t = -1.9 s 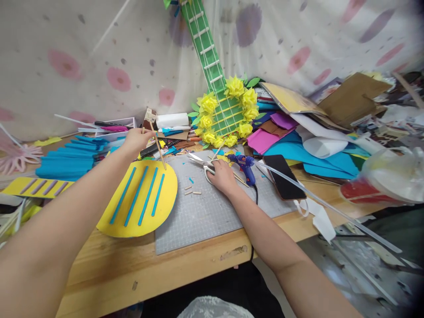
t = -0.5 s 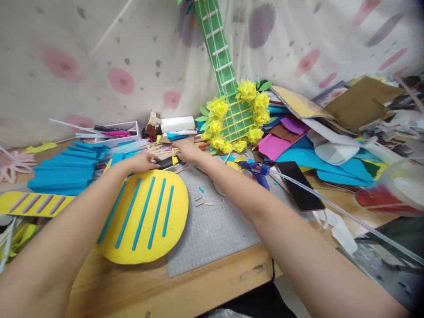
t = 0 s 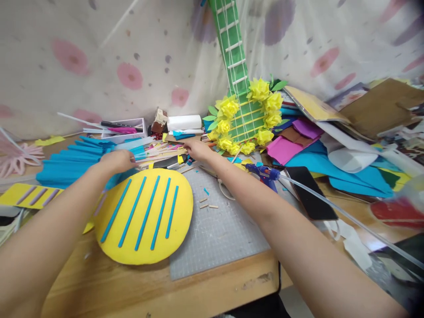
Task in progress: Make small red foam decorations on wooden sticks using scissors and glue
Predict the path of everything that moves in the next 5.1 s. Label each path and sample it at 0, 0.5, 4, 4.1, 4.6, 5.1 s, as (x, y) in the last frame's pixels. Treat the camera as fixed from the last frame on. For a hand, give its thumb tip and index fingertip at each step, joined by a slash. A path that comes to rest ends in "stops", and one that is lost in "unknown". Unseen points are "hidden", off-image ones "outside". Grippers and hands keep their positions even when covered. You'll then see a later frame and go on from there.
long wooden skewer: hidden hidden (91, 85) (131, 120) (171, 164) (195, 188)
left hand: (139, 165)/(132, 164) (127, 162)/(128, 157) (105, 101)/(116, 106) (137, 122)/(139, 124) (183, 167)/(182, 174) (202, 184)/(202, 195)
right hand: (188, 150)/(182, 148) (182, 151)/(177, 150) (186, 153)/(182, 153) (184, 151)/(179, 151) (191, 197)/(189, 191) (210, 216)/(206, 209)

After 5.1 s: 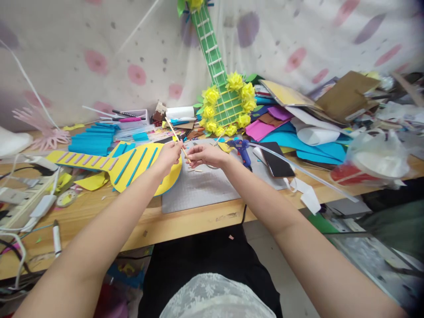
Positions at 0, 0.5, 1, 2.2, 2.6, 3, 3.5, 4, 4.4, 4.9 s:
white-handled scissors: (211, 164) (210, 162) (210, 159) hidden hidden hidden (208, 155) (209, 153) (200, 164) (198, 164)
yellow foam guitar with blue stripes: (140, 167) (140, 167) (140, 167) (139, 149) (144, 150) stops
long wooden skewer: (178, 141) (193, 152) (182, 142) (160, 134) (199, 141) (199, 146) (191, 139) (180, 138) (180, 135) (185, 133)
left hand: (184, 141)/(184, 149) (193, 162)/(193, 166) (180, 153)/(177, 160) (162, 150)/(163, 145) (190, 159)/(193, 160) (189, 162)/(190, 163) (184, 158)/(187, 161) (180, 157)/(183, 160) stops
right hand: (188, 159)/(187, 158) (187, 158)/(187, 157) (197, 140)/(200, 148) (179, 137)/(177, 134) (193, 146)/(194, 147) (195, 146)/(195, 150) (214, 163)/(217, 157) (210, 163)/(211, 157) (199, 174)/(206, 165) (196, 173)/(203, 163)

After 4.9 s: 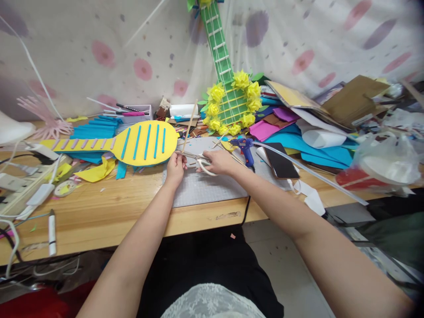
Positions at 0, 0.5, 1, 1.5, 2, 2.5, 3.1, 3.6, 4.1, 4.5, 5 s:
long wooden skewer: (189, 128) (191, 129) (191, 127) (195, 131) (196, 131) (195, 128) (197, 130) (203, 131) stops
left hand: (182, 153)/(184, 156) (184, 152)/(183, 156) (184, 152)/(184, 157) (186, 155)/(186, 160) (188, 156)/(188, 163) (187, 154)/(187, 161) (192, 158)/(192, 162) (191, 157)/(192, 162) (189, 156)/(188, 162) (189, 157)/(188, 166) (189, 156)/(189, 162)

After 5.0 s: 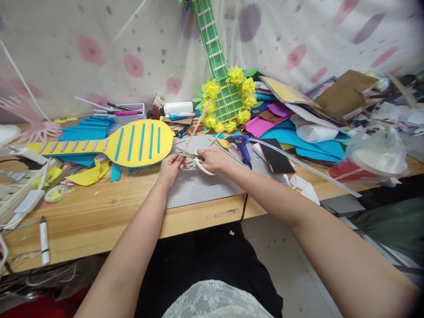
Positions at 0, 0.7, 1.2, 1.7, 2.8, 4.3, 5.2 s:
white-handled scissors: (197, 159) (193, 160) (193, 162) (192, 161) (219, 157) stops
long wooden skewer: (197, 128) (194, 128) (194, 132) (196, 129) (201, 125) hidden (195, 144)
left hand: (185, 155)/(186, 161) (183, 155)/(185, 162) (183, 156)/(184, 163) (183, 156)/(186, 161) (181, 154)/(184, 160) (178, 155)/(171, 164) (175, 151)/(174, 163)
right hand: (195, 163)/(199, 159) (191, 163)/(197, 159) (191, 164)/(198, 162) (190, 163)/(197, 161) (202, 148)/(200, 142) (184, 155)/(187, 158) (173, 159)/(171, 157)

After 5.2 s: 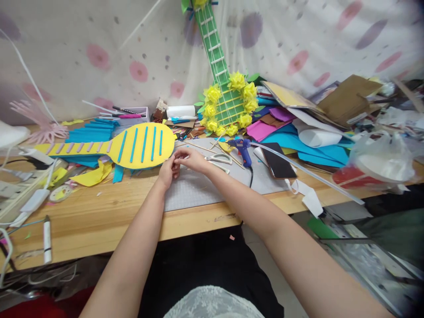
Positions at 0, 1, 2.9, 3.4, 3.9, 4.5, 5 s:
yellow foam guitar with blue stripes: (143, 146) (143, 146) (143, 146) (143, 146) (142, 146) (138, 137) (148, 133)
left hand: (176, 153)/(175, 165) (170, 160)/(170, 158) unknown
right hand: (174, 162)/(173, 159) (198, 152)/(196, 152) (193, 158)/(191, 156) stops

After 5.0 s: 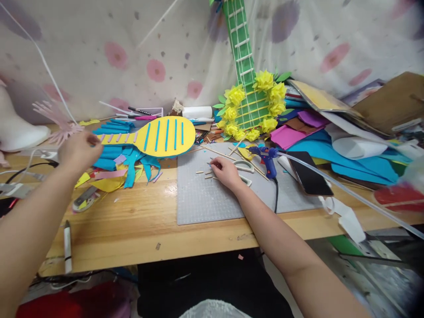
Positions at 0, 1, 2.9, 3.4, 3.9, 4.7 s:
red foam piece: hidden hidden (191, 180) (191, 180) (195, 179) (189, 170)
right hand: (213, 166)/(210, 165) (213, 165)/(210, 163) (197, 168)/(196, 164) (211, 172)/(209, 172) (205, 169)/(204, 168) (208, 165)/(205, 165)

